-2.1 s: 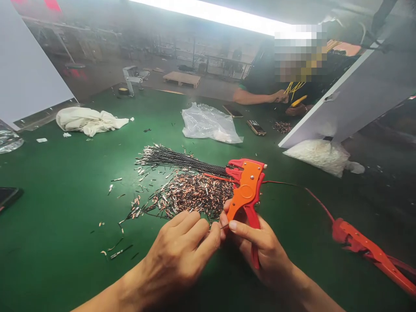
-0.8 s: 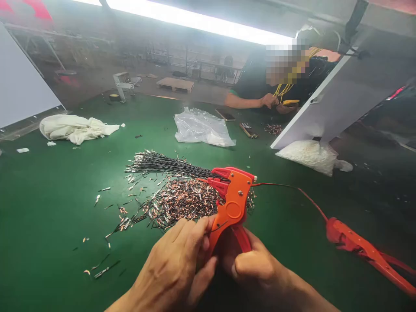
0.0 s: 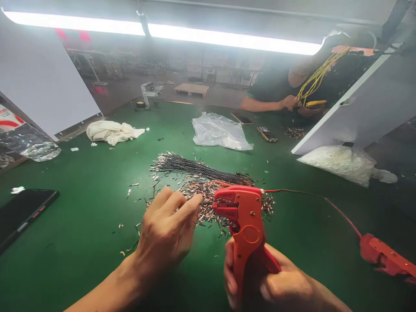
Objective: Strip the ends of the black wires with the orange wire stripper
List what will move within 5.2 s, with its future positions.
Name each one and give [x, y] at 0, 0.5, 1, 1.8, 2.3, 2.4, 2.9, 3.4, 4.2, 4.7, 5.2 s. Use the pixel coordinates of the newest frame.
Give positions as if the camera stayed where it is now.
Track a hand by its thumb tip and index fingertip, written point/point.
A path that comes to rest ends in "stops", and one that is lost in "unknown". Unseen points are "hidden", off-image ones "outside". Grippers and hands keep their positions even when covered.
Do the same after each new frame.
orange wire stripper: [250, 235] [250, 241] [251, 241] [245, 232] [244, 232] [243, 234] [243, 236] [243, 234] [240, 233] [240, 230] [237, 227]
short black wire: [205, 203] [205, 205] [206, 206] [203, 203] [202, 204] [201, 204] [195, 207] [194, 207] [200, 206] [202, 207] [200, 200]
left hand: [193, 207]/[203, 199] [182, 203]/[200, 200] [182, 205]/[200, 204] [193, 210]/[204, 209] [193, 208]/[201, 210] [192, 208]/[201, 210] [188, 209]/[200, 211] [188, 212]/[200, 211] [185, 207]/[196, 208] [188, 209]/[198, 210] [188, 205]/[195, 203]
right hand: [269, 303]/[229, 261] [263, 299]/[231, 275] [262, 283]/[243, 285] [249, 265]/[240, 272] [250, 265]/[237, 269] [252, 269]/[236, 274] [249, 267]/[231, 277] [248, 264]/[233, 275] [240, 259]/[233, 273] [240, 256]/[235, 270] [249, 258]/[222, 255]

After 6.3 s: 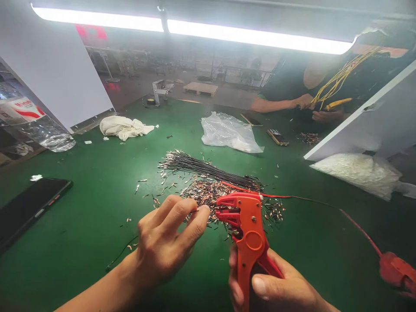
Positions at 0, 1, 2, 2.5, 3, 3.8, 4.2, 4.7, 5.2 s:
orange wire stripper: [252, 241] [256, 240] [251, 228] [279, 209] [270, 213] [268, 215] [274, 210] [270, 208] [263, 214]
short black wire: [196, 211] [197, 210] [213, 204] [226, 217] [240, 233] [241, 241] [239, 236] [217, 216] [222, 220]
left hand: [191, 213]/[206, 213] [191, 211]/[208, 215] [201, 210]/[211, 210] [212, 218]/[215, 222] [230, 241]/[236, 237] [233, 251]/[237, 248] [224, 242]/[231, 240] [203, 217]/[214, 216] outside/[249, 250]
right hand: [257, 284]/[233, 266] [257, 281]/[243, 276] [246, 252]/[247, 266] [259, 228]/[255, 222] [250, 232]/[248, 223] [248, 233]/[247, 227] [256, 224]/[255, 221] [266, 249]/[250, 229] [267, 282]/[239, 230]

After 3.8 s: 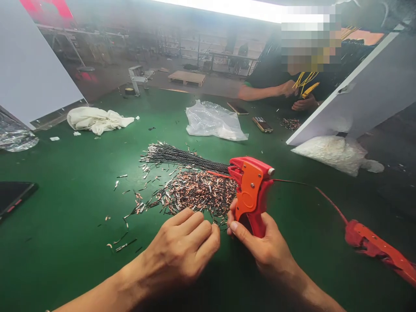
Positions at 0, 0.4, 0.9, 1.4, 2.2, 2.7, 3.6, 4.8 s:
orange wire stripper: [248, 199] [254, 194] [249, 192] [242, 199] [238, 213] [236, 225] [230, 209] [240, 207]
short black wire: [222, 227] [220, 222] [198, 205] [202, 208] [209, 214] [215, 222] [210, 212] [219, 269]
left hand: [214, 237]/[218, 233] [205, 230]/[213, 227] [184, 208]/[195, 206] [239, 297]/[227, 235] [195, 220]/[205, 215] [203, 227]/[215, 228] [199, 218]/[209, 218] [233, 298]/[222, 249]
right hand: [229, 219]/[229, 213] [237, 208]/[237, 207] [245, 231]/[230, 214] [245, 262]/[220, 217] [261, 277]/[224, 253] [252, 277]/[225, 274] [235, 215]/[221, 248] [258, 267]/[222, 242]

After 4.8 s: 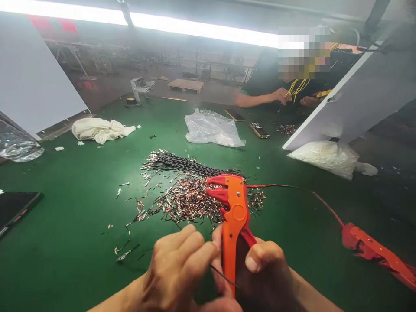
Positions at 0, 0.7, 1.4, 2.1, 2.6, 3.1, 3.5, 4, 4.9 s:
orange wire stripper: [238, 213] [252, 224] [245, 212] [249, 215] [245, 232] [248, 238] [246, 240] [244, 243] [239, 234]
short black wire: [218, 272] [225, 257] [214, 225] [208, 219] [177, 192] [190, 206] [195, 210] [196, 212] [195, 203]
left hand: [232, 300]/[221, 253] [219, 266]/[222, 237] [201, 233]/[214, 225] [196, 220]/[207, 217] [168, 197]/[176, 194] [174, 206]/[185, 207] [178, 211]/[188, 213] [179, 211]/[190, 213] [184, 205]/[190, 207]
right hand: [256, 271]/[221, 247] [258, 289]/[229, 246] [246, 253]/[223, 228] [249, 256]/[220, 226] [247, 274]/[220, 242] [246, 283]/[219, 249] [248, 289]/[218, 251] [248, 295]/[218, 257] [232, 266]/[231, 271]

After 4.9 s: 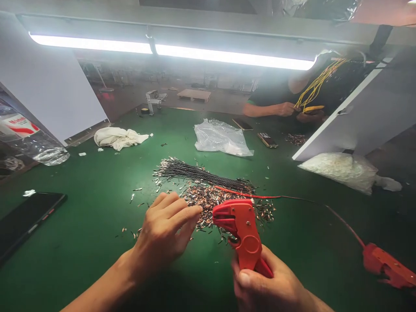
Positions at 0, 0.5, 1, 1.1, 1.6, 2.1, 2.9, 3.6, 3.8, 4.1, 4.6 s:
orange wire stripper: [250, 245] [244, 242] [243, 229] [243, 229] [261, 210] [260, 210] [254, 211] [258, 206] [254, 206] [250, 204] [247, 212]
short black wire: [205, 211] [204, 208] [202, 207] [202, 207] [220, 227] [230, 234] [231, 239] hidden hidden hidden hidden
left hand: [195, 213]/[201, 214] [193, 210]/[200, 210] [193, 210]/[197, 213] [194, 210]/[198, 213] [205, 224]/[214, 225] [215, 238]/[223, 235] [221, 246]/[225, 242] [213, 235]/[218, 236] [210, 230]/[217, 229] [210, 231]/[218, 231] [217, 233]/[221, 231]
right hand: [242, 278]/[242, 284] [236, 266]/[242, 278] [235, 248]/[243, 265] [241, 252]/[237, 262] [245, 227]/[244, 221] [243, 226]/[244, 218] [236, 232]/[237, 222] [244, 224]/[243, 216] [245, 223]/[244, 216] [243, 221]/[242, 218] [239, 228]/[238, 225]

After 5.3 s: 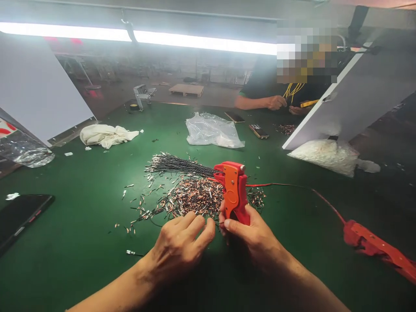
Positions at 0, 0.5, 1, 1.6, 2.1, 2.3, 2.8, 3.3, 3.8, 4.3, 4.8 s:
orange wire stripper: [234, 197] [233, 202] [244, 208] [242, 205] [242, 215] [235, 218] [234, 224] [236, 223] [236, 221] [238, 213] [231, 214]
short black wire: [217, 224] [203, 204] [217, 207] [226, 209] [214, 211] [211, 210] [215, 217] [216, 218] [215, 218] hidden hidden
left hand: [205, 229]/[213, 224] [195, 208]/[202, 207] [203, 210]/[215, 207] [220, 239]/[220, 206] [203, 217]/[213, 215] [202, 216]/[209, 212] [204, 221]/[213, 221] [206, 221]/[212, 222] [206, 222]/[209, 232] [208, 219]/[209, 226] [207, 222]/[204, 233]
right hand: [221, 220]/[221, 210] [232, 241]/[217, 221] [250, 258]/[229, 237] [245, 262]/[222, 228] [251, 265]/[230, 242] [246, 262]/[225, 252] [244, 248]/[227, 267] [237, 243]/[229, 264] [234, 230]/[228, 259] [237, 212]/[231, 251] [228, 213]/[230, 242]

